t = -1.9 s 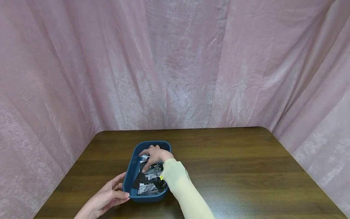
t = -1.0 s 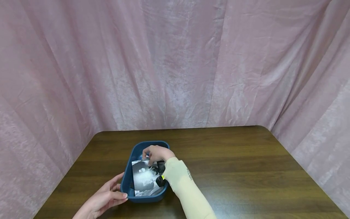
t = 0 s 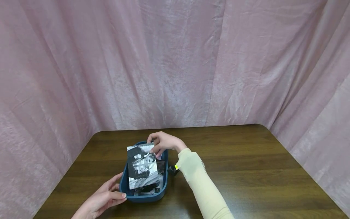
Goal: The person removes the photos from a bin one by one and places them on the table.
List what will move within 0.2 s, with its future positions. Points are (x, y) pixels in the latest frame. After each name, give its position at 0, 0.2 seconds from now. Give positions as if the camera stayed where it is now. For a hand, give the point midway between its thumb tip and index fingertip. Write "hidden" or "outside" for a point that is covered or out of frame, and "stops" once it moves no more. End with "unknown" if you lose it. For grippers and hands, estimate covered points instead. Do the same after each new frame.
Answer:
black-and-white photo of two people: (142, 165) (144, 151)
right hand: (148, 148) (150, 138)

